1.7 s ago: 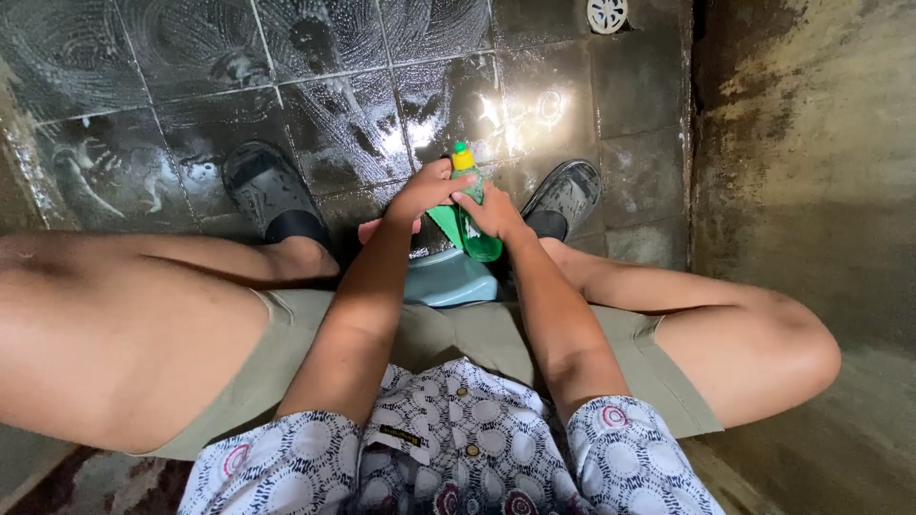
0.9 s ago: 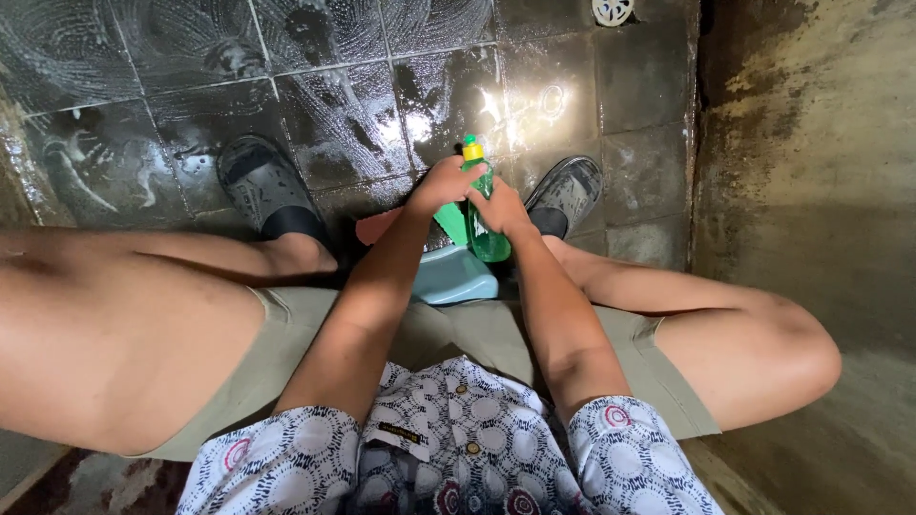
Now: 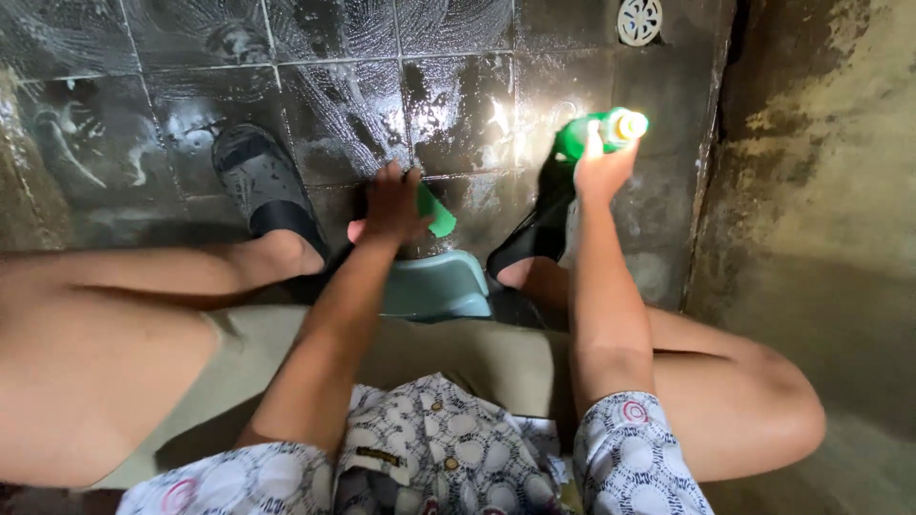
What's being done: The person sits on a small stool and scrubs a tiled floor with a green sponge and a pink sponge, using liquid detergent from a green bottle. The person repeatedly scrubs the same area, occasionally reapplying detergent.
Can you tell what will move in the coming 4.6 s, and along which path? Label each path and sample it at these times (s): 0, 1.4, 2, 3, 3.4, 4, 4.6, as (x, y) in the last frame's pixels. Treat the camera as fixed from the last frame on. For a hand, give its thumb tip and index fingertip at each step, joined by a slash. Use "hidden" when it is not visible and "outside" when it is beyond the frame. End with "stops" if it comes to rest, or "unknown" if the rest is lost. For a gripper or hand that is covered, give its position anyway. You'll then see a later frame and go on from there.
green detergent bottle: (595, 134) (618, 132) stops
green sponge: (434, 212) (514, 97) (498, 137) (519, 116) (458, 110) (499, 77) (494, 141)
pink sponge: (369, 227) (411, 137) (439, 56) (422, 100) (415, 117) hidden hidden
left hand: (430, 219)/(416, 175) (420, 161)/(427, 130) (445, 85)/(457, 54) (393, 64)/(401, 7) (426, 149)/(430, 107) (401, 149)/(400, 108) (396, 73)/(405, 12)
right hand: (592, 124)/(627, 122) (499, 101)/(517, 87) (486, 143)/(499, 122) (505, 119)/(522, 104) (453, 119)/(462, 92) (483, 86)/(502, 63) (482, 145)/(494, 130)

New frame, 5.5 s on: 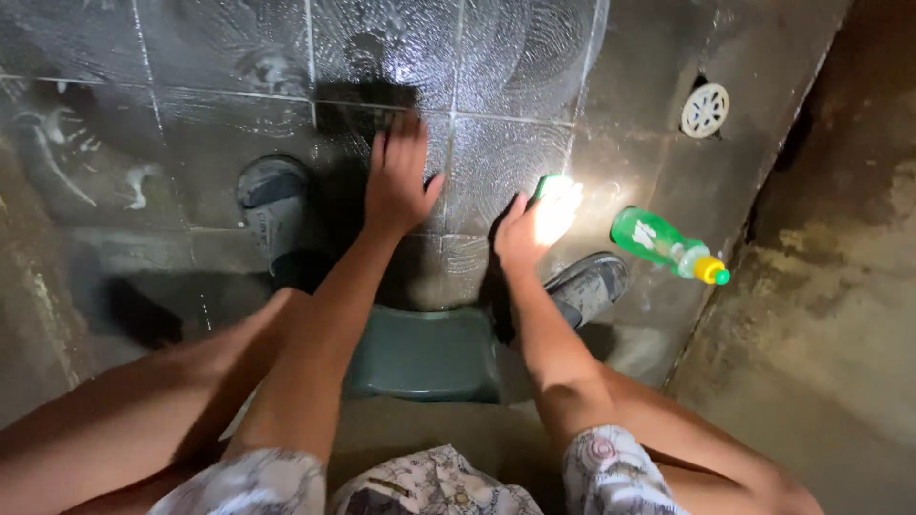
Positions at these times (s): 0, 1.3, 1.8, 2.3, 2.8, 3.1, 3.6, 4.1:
green sponge: (551, 195) (476, 208) (562, 170) (491, 243) (518, 138) (466, 212) (560, 176) (508, 230)
left hand: (445, 174)/(424, 124) (431, 229)/(432, 197) (428, 189)/(423, 149) (456, 198)/(459, 161) (405, 248)/(395, 207) (435, 242)/(432, 206) (434, 187)/(434, 143) (488, 197)/(492, 162)
right hand: (520, 201)/(553, 186) (454, 228)/(466, 195) (523, 177)/(562, 152) (465, 254)/(480, 225) (482, 146)/(510, 116) (444, 232)/(453, 197) (534, 182)/(566, 158) (483, 245)/(501, 216)

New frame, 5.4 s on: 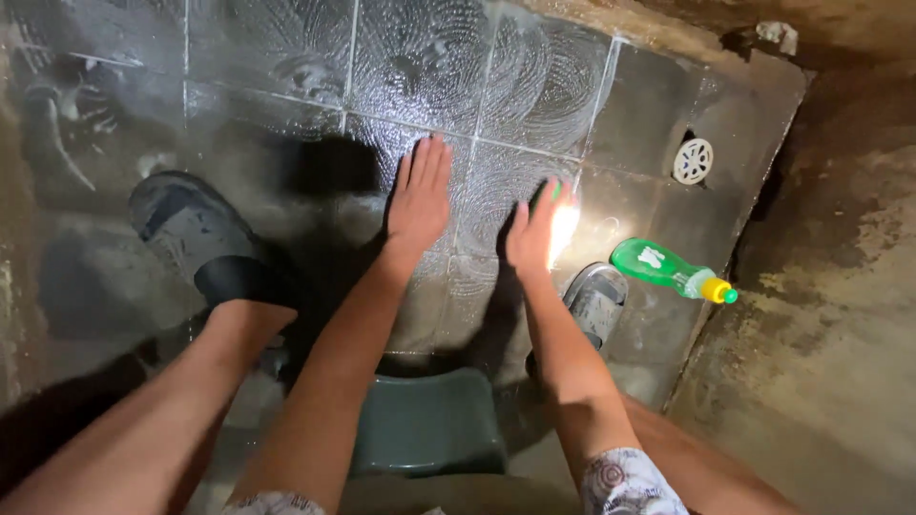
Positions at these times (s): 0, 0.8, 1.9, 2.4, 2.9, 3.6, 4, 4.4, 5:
green sponge: (554, 197) (576, 196) (501, 186) (569, 203) (511, 242) (502, 194) (562, 225) (512, 176) (583, 189)
left hand: (440, 186)/(449, 146) (459, 198)/(460, 162) (423, 237)/(427, 203) (435, 231)/(436, 193) (472, 177)/(483, 137) (458, 231)/(468, 197) (426, 160)/(437, 122) (444, 250)/(451, 213) (421, 227)/(421, 190)
right hand: (524, 202)/(552, 180) (541, 202)/(575, 176) (489, 195)/(489, 167) (549, 208)/(564, 182) (496, 252)/(500, 224) (489, 208)/(491, 176) (550, 232)/(557, 210) (496, 189)/(500, 158) (560, 191)/(582, 168)

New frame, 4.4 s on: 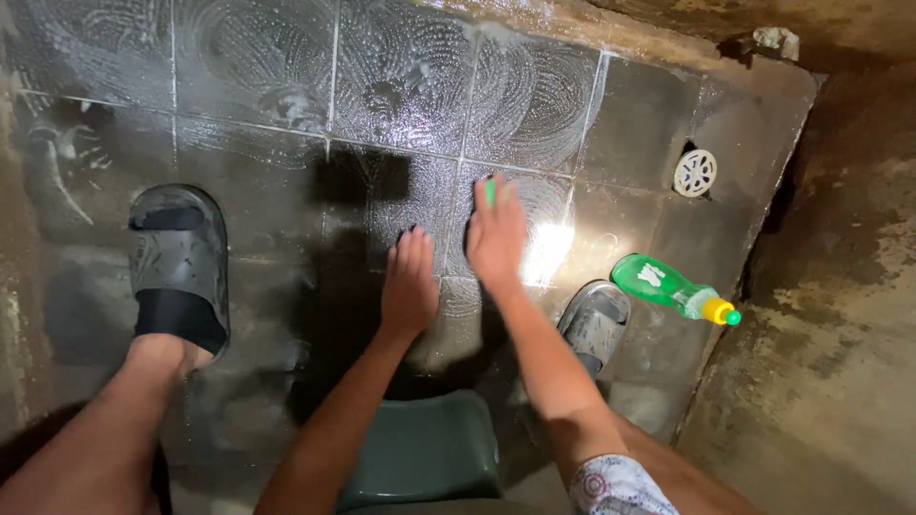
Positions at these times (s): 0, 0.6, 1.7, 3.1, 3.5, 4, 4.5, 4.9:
green sponge: (491, 197) (568, 207) (572, 212) (591, 208) (521, 228) (592, 182) (570, 242) (564, 184)
left hand: (425, 273)/(429, 237) (401, 251)/(398, 215) (485, 274)/(492, 242) (468, 241)/(470, 201) (489, 258)/(489, 230) (471, 228)/(478, 186) (487, 239)/(491, 201) (460, 214)/(466, 174)
right hand: (475, 210)/(477, 179) (545, 210)/(565, 186) (555, 223)/(566, 195) (572, 216)/(586, 191) (512, 240)/(508, 215) (575, 194)/(588, 165) (554, 252)/(558, 231) (556, 197)/(557, 168)

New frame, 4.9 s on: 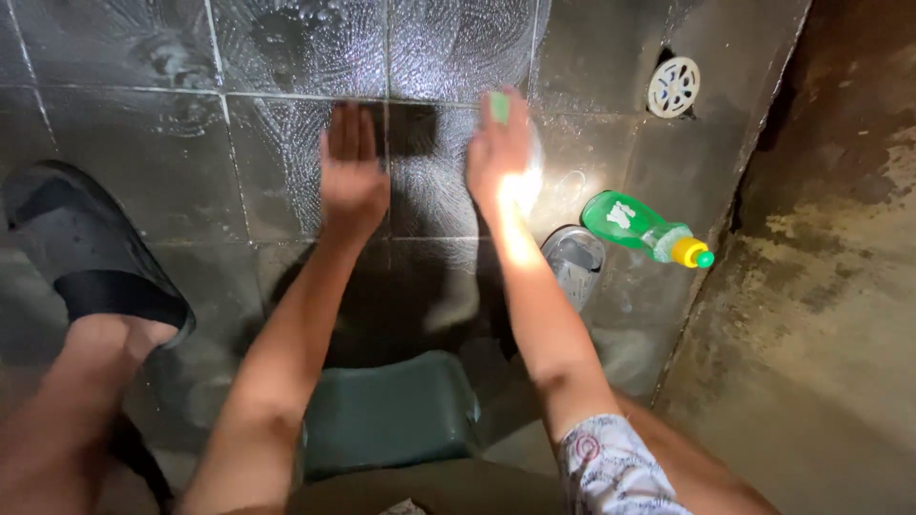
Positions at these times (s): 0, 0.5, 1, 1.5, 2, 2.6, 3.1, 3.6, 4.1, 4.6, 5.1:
green sponge: (499, 113) (554, 116) (495, 115) (435, 101) (438, 98) (460, 119) (511, 162) (476, 186) (399, 217) (414, 221) (499, 205)
left hand: (371, 162)/(357, 112) (304, 143)/(278, 95) (331, 142)/(327, 104) (393, 121)/(381, 79) (340, 92)/(339, 76) (282, 128)/(270, 85) (265, 169)/(225, 116) (271, 218)/(252, 175) (332, 246)/(332, 208) (322, 224)/(305, 188) (284, 235)/(262, 196)
right hand: (491, 130)/(491, 92) (544, 135)/(551, 97) (481, 138)/(485, 94) (434, 127)/(420, 81) (431, 116)/(417, 74) (448, 141)/(452, 97) (491, 173)/(503, 142) (461, 205)/(464, 171) (390, 231)/(382, 202) (398, 231)/(400, 202) (480, 226)/(492, 200)

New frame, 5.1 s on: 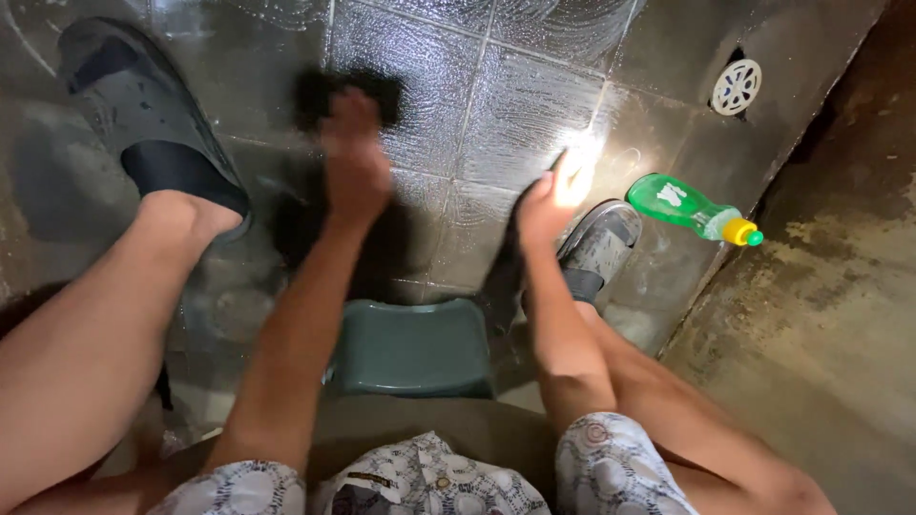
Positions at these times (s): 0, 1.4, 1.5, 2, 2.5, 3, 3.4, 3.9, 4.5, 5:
green sponge: (575, 157) (504, 48) (509, 40) (525, 37) (586, 88) (461, 135) (489, 25) (472, 116) (465, 131) (496, 16)
left hand: (372, 147)/(366, 101) (444, 66)/(462, 20) (432, 54)/(460, 11) (395, 38)/outside (359, 62)/outside (420, 160)/(428, 120) (438, 36)/outside (444, 129)/(439, 89) (431, 156)/(430, 118) (443, 19)/outside
right hand: (552, 176)/(570, 151) (486, 65)/(491, 27) (496, 60)/(493, 21) (510, 55)/(521, 9) (565, 101)/(588, 67) (445, 144)/(452, 113) (472, 35)/outside (451, 123)/(459, 93) (442, 144)/(453, 111) (470, 30)/outside

